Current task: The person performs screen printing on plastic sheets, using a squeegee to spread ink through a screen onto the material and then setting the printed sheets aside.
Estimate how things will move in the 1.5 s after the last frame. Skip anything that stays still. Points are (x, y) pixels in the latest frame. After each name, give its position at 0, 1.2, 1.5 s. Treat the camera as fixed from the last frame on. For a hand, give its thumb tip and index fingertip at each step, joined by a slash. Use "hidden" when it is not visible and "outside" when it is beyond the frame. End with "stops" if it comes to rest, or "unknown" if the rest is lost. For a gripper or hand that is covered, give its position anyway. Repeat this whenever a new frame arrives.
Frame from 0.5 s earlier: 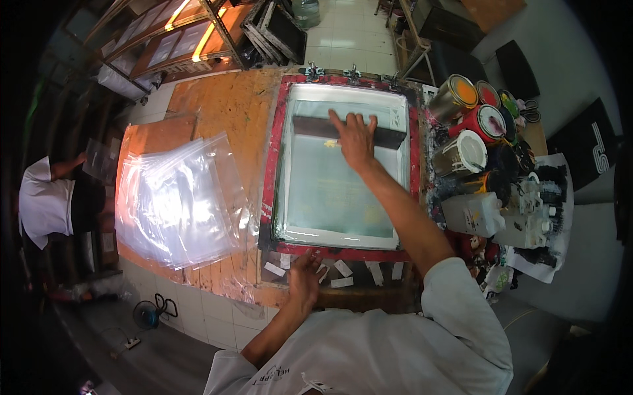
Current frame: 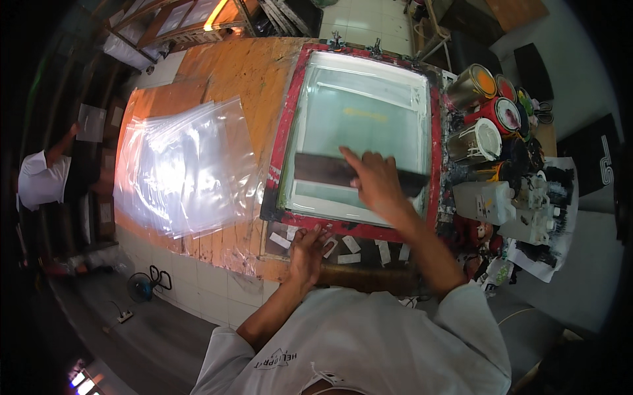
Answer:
red-framed printing screen: (356, 141) (411, 69) (433, 39)
clear plastic zip bag with white logo: hidden (356, 147) (327, 135)
left hand: (316, 227)/(317, 228) (329, 74)/(327, 70) (240, 103)/(239, 104)

